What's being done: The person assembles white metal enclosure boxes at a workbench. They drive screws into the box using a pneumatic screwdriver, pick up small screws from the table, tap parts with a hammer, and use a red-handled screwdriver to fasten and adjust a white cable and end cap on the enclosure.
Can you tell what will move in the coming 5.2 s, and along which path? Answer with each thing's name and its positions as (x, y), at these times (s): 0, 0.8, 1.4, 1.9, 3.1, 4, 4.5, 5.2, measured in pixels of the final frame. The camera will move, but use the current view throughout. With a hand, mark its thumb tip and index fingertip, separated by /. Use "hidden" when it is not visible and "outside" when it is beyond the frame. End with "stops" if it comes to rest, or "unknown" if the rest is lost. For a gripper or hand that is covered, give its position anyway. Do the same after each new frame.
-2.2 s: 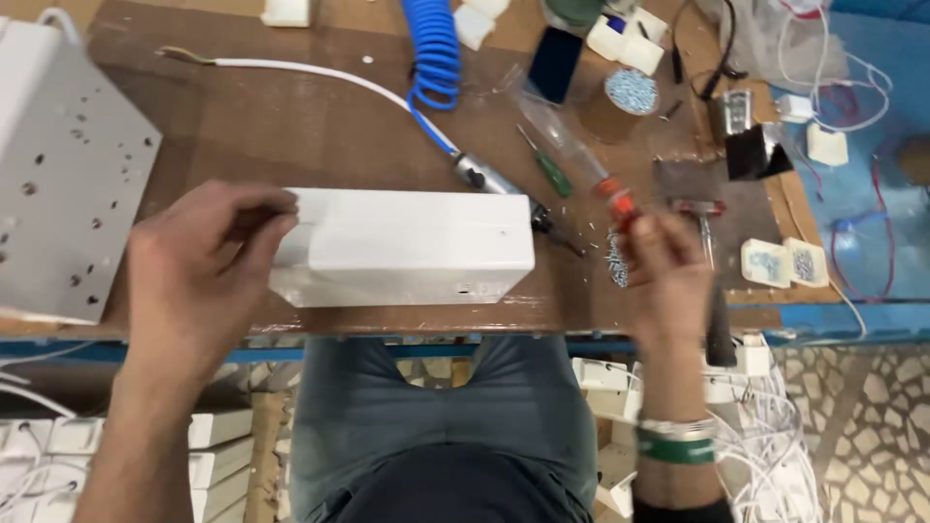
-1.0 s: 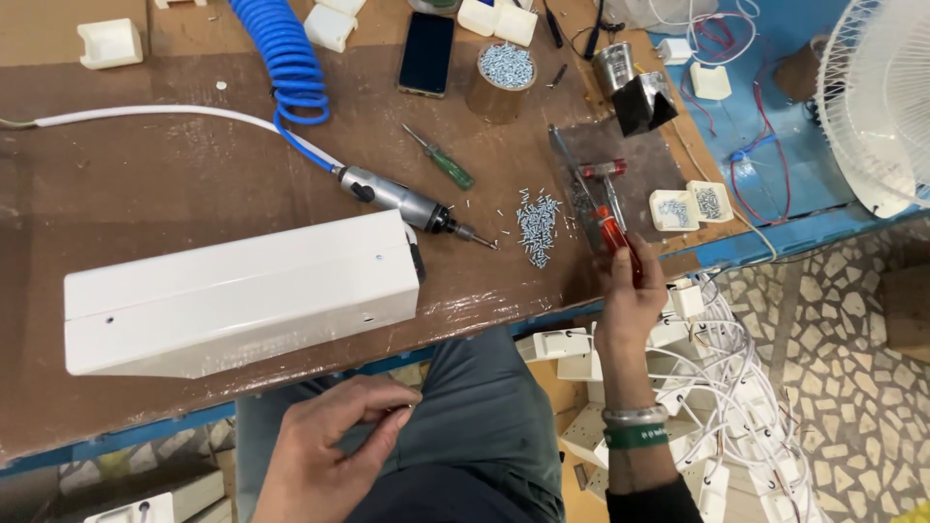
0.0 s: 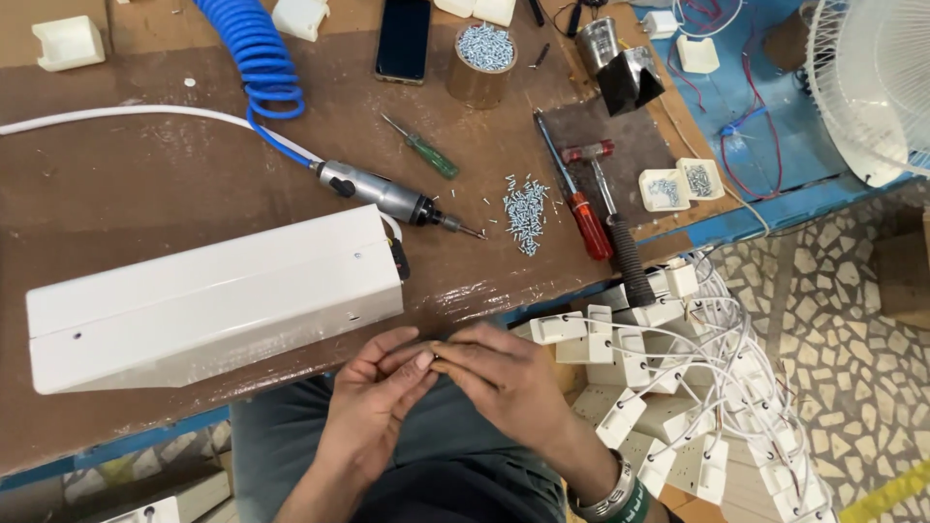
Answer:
silver pneumatic screwdriver with blue hose: (384, 195) (384, 195) (384, 195) (384, 195) (384, 195) (384, 195) (375, 190) (441, 144)
small metal screw: (434, 354) hidden hidden hidden (389, 387) hidden hidden hidden
left hand: (416, 359)/(415, 333) (445, 402)/(453, 370) (440, 409)/(446, 388) (440, 409)/(447, 390) (386, 400)/(378, 391) (353, 422)/(351, 408) (377, 415)/(378, 405) (292, 422)/(297, 405)
right hand: (441, 371)/(434, 346) (647, 198)/(653, 190) (557, 208)/(560, 202) (565, 217)/(564, 210) (405, 371)/(404, 357) (556, 215)/(572, 204) (415, 226)/(404, 189) (366, 129)/(356, 104)

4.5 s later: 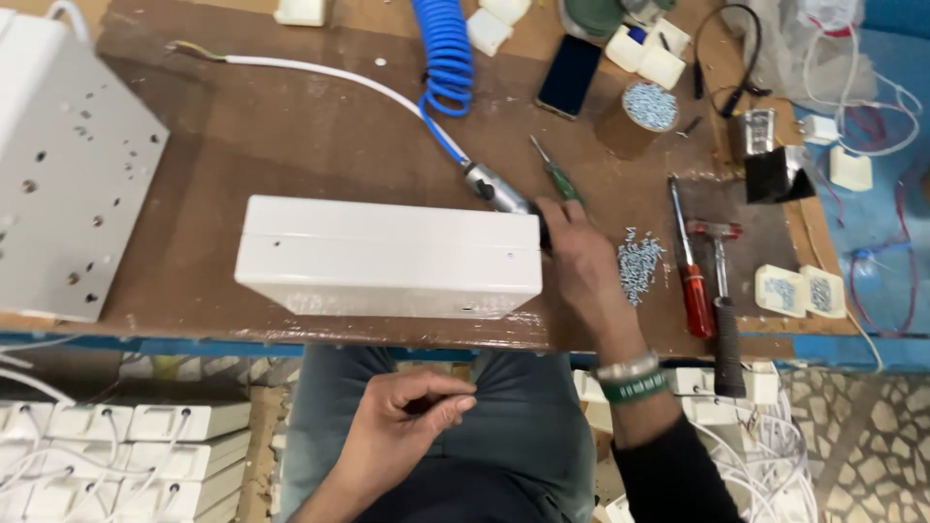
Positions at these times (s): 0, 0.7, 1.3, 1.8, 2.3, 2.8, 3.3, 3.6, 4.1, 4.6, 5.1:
silver pneumatic screwdriver with blue hose: (509, 199) (648, 184) (465, 190) (474, 188) (437, 106) (376, 77) (363, 75) (358, 61) (360, 60) (301, 18) outside
small metal screw: hidden hidden (358, 308) (359, 307) (298, 256) (301, 241) (303, 243) (303, 241) (304, 241) hidden hidden
left hand: (466, 404)/(468, 395) (404, 380)/(411, 367) (312, 339)/(325, 316) (316, 338)/(327, 317) (284, 277)/(212, 233) (291, 259)/(204, 217) (290, 255)/(209, 218) (292, 255)/(204, 216) (292, 257)/(215, 222) (160, 152)/(50, 163) (146, 137)/(26, 119)
right hand: (540, 245)/(545, 209) (605, 154)/(595, 129) (366, 193)/(373, 153) (377, 194)/(386, 152) (275, 129)/(289, 56) (220, 138)/(220, 65) (214, 179)/(214, 133) (214, 181)/(210, 134) (219, 183)/(214, 132) (200, 143)/(207, 90) (210, 144)/(255, 76)

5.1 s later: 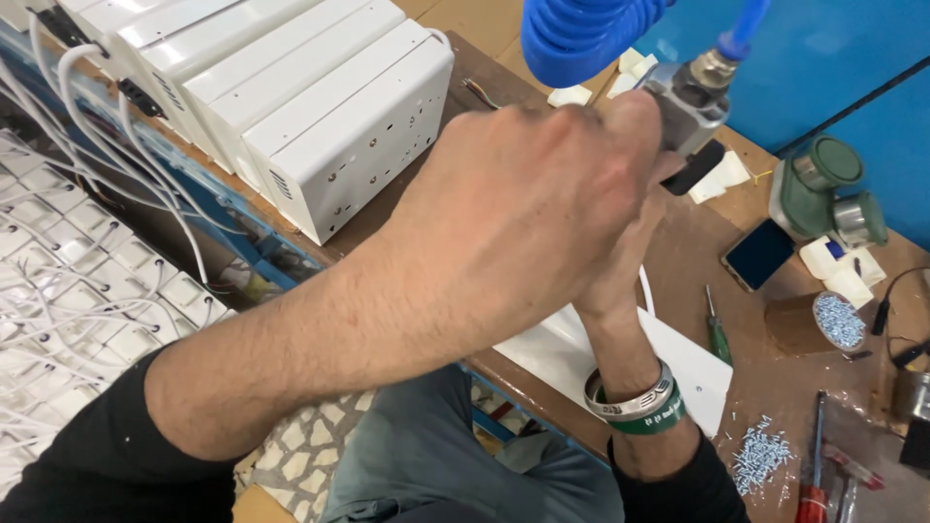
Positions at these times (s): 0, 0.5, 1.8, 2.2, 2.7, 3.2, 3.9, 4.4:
white metal enclosure box with cable: (574, 346) (574, 346) (574, 346) (574, 346) (574, 346) (574, 346) (592, 339) (566, 350)
silver pneumatic screwdriver with blue hose: (668, 123) (695, 113) (673, 124) (659, 157) (651, 164) (653, 153) (883, 285) (694, 375)
left hand: (642, 196)/(591, 153) (625, 198)/(619, 168) (595, 176)/(577, 157) (532, 285)/(536, 251) (534, 284)/(537, 260) (529, 286)/(535, 255) (506, 270)/(506, 224) (482, 274)/(486, 245)
right hand: (554, 185)/(609, 157) (547, 190)/(592, 170) (575, 177)/(588, 185) (573, 181)/(581, 146) (567, 198)/(571, 157) (573, 183)/(575, 141) (865, 270)/(824, 249) (673, 387)/(723, 367)

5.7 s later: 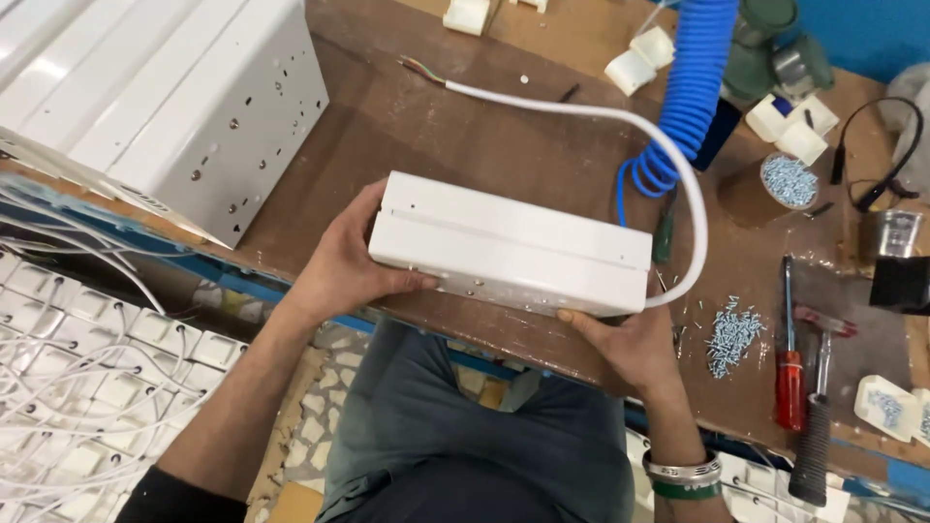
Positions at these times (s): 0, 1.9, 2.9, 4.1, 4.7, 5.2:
white metal enclosure box with cable: (509, 248) (510, 233) (512, 240) (490, 238) stops
red-headed hammer with black grip: (818, 400) (818, 400) (836, 388) (688, 307) (542, 93) (499, 120)
left hand: (431, 284)/(411, 182) (571, 302)/(553, 203) (572, 304)/(549, 203) (560, 306)/(538, 197) (565, 306)/(505, 207) (567, 300)/(506, 205)
right hand: (559, 317)/(599, 258) (827, 512)/(867, 463) (828, 394)/(837, 405) (650, 323)/(652, 337) (557, 129)/(535, 66) (523, 157)/(490, 94)

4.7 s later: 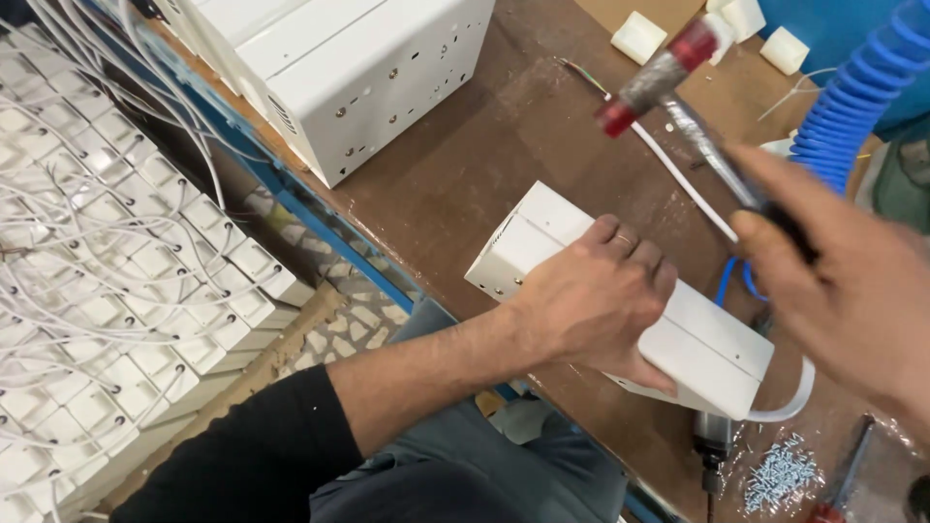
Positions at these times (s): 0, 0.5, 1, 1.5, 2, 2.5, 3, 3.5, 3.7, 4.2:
white metal enclosure box with cable: (618, 302) (611, 298) (605, 295) (585, 281) (584, 278) (584, 278) (593, 284) (596, 286) (588, 281) (591, 290)
silver pneumatic screwdriver with blue hose: (713, 433) (713, 433) (713, 433) (713, 433) (713, 433) (713, 433) (733, 387) (727, 396) (710, 396) (706, 394)
red-headed hammer with black grip: (734, 177) (686, 194) (830, 242) (839, 380) (892, 363) outside outside stops
left hand: (664, 396)/(635, 270) (670, 391)/(635, 268) (668, 389)/(637, 264) (701, 403)/(681, 280) (715, 412)/(679, 289) (708, 408)/(705, 284) (703, 410)/(699, 298) (694, 404)/(702, 284) (688, 396)/(698, 283) (687, 409)/(717, 303)
right hand: (742, 223)/(743, 149) (696, 238)/(689, 163) (839, 293)/(845, 213) (877, 439)/(879, 378) outside outside (722, 416)/(760, 401) (699, 427)/(719, 420) (691, 428)/(703, 426) (690, 440)/(707, 436)

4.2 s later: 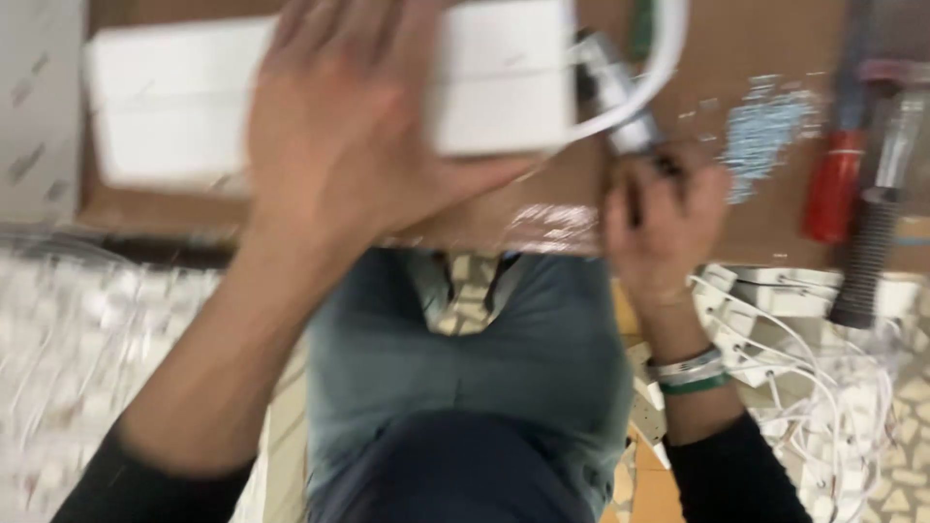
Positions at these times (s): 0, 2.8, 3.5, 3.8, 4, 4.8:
white metal enclosure box with cable: (331, 94) (389, 222) (104, 404) outside stops
silver pneumatic screwdriver with blue hose: (625, 109) (603, 196) hidden hidden hidden hidden
left hand: (525, 165)/outside (406, 347)/(422, 273) outside outside outside outside
right hand: (620, 180)/(632, 163) outside (187, 412)/(155, 394) (225, 448)/(231, 427) (316, 475)/(319, 432) (286, 464)/(324, 442)

